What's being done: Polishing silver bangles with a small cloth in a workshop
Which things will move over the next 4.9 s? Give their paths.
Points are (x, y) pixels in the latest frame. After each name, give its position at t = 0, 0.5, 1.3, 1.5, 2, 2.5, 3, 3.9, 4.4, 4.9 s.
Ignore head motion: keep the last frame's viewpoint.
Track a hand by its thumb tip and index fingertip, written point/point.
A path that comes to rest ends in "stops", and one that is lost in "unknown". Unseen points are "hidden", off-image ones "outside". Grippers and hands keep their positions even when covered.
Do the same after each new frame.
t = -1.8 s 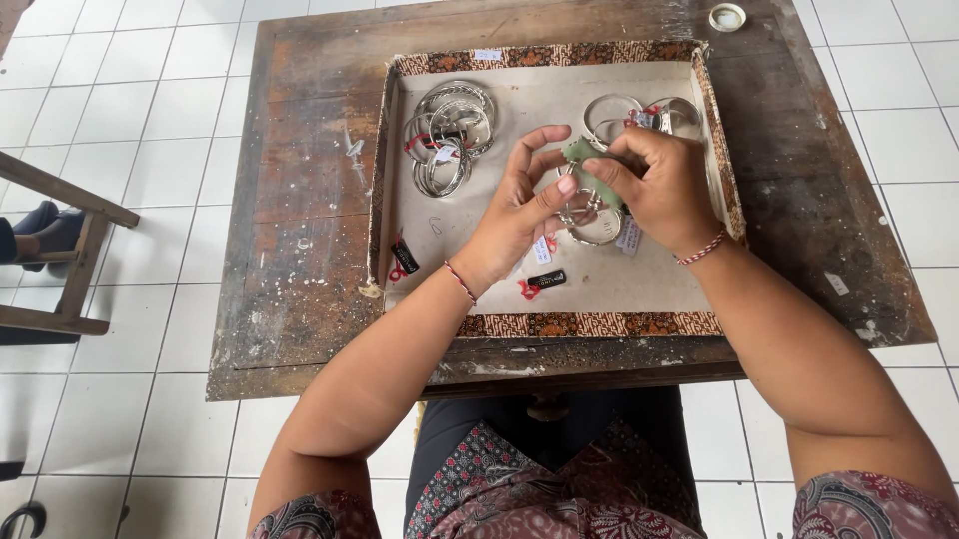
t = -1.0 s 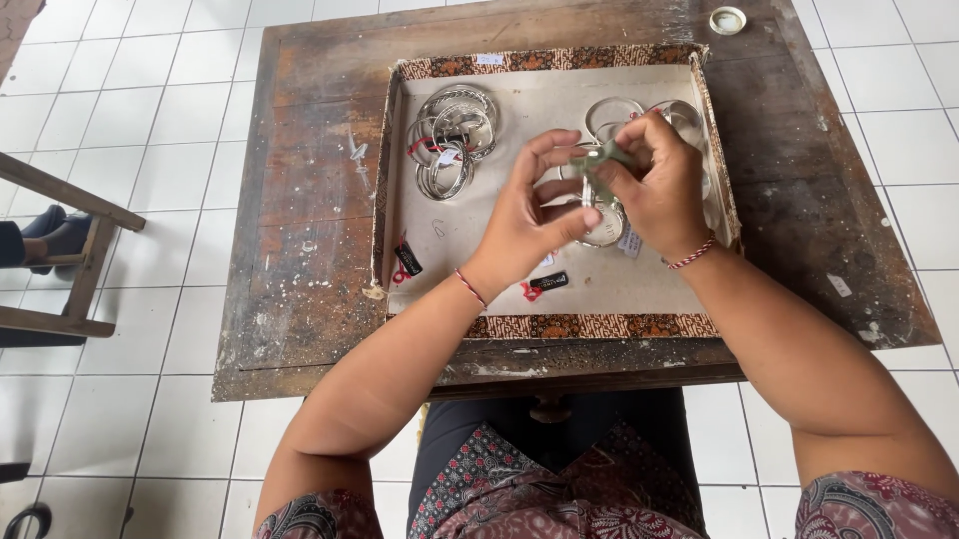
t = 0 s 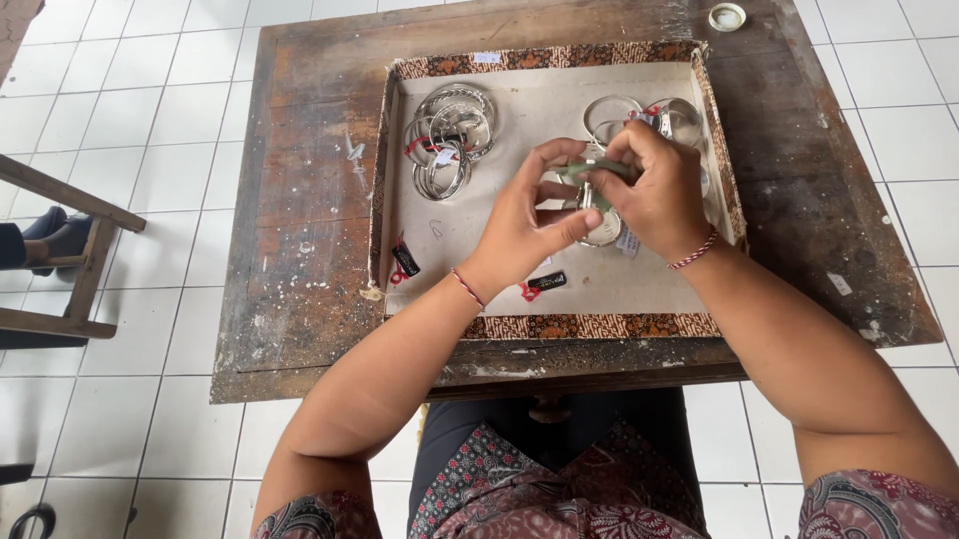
green polishing cloth: (598, 175) (591, 179) (595, 181) (595, 176) (595, 201) (585, 218) (602, 176) (588, 226) (599, 183) (604, 181)
silver multi-band bangle: (586, 187) (583, 198) (585, 193) (580, 188) (584, 210) (578, 211) (581, 192) (583, 206) (577, 201) (589, 212)
left hand: (597, 217)/(576, 146) (612, 240)/(585, 153) (598, 221)/(574, 147) (583, 196)/(574, 148) (618, 247)/(603, 169) (611, 237)/(602, 162) (581, 206)/(576, 146) (614, 242)/(613, 171) (579, 200)/(578, 145) (610, 247)/(591, 153)
right hand: (583, 166)/(608, 162) (575, 171)/(599, 165) (580, 175)/(601, 165) (585, 165)/(611, 158) (580, 173)/(601, 172) (562, 199)/(571, 196) (584, 168)/(613, 158) (559, 216)/(570, 223) (581, 166)/(596, 163) (593, 170)/(607, 173)

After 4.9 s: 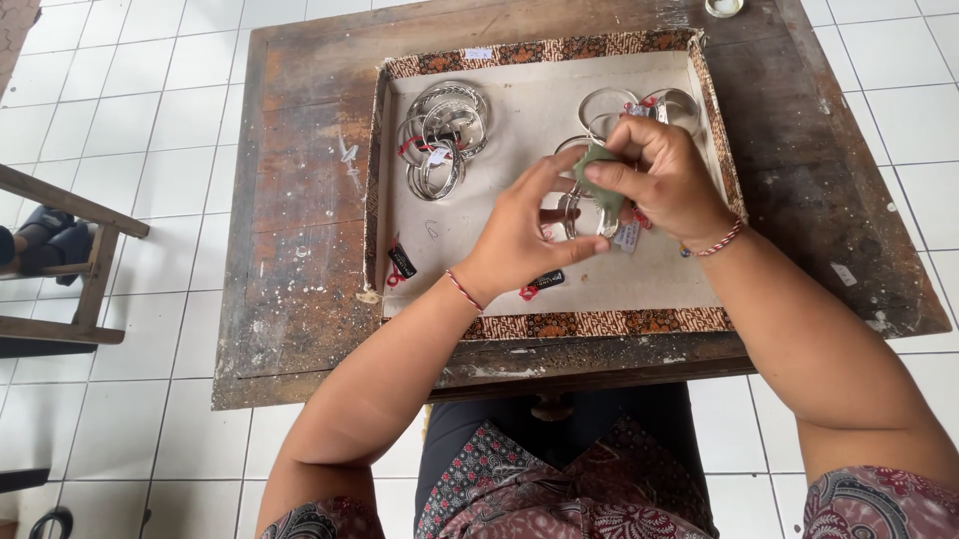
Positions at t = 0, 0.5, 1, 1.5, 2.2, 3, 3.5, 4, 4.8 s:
green polishing cloth: (601, 174) (598, 170) (600, 163) (602, 163) (610, 152) (581, 193) (580, 193) (593, 195) (587, 175)
silver multi-band bangle: (586, 207) (586, 205) (585, 197) (580, 190) (572, 172) (547, 178) (551, 180) stops
left hand: (608, 242)/(586, 145) (610, 243)/(589, 145) (601, 233)/(577, 135) (597, 225)/(573, 134) (534, 163)/(563, 153) (546, 164)/(552, 168) (527, 151)/(546, 160) (569, 181)/(545, 179) (533, 150)/(530, 169)
right hand: (589, 162)/(603, 165) (583, 169)/(601, 167) (588, 164)/(604, 168) (588, 162)/(600, 163) (598, 147)/(597, 154) (563, 196)/(575, 199) (564, 196)/(580, 195) (567, 194)/(581, 198) (576, 185)/(572, 161)

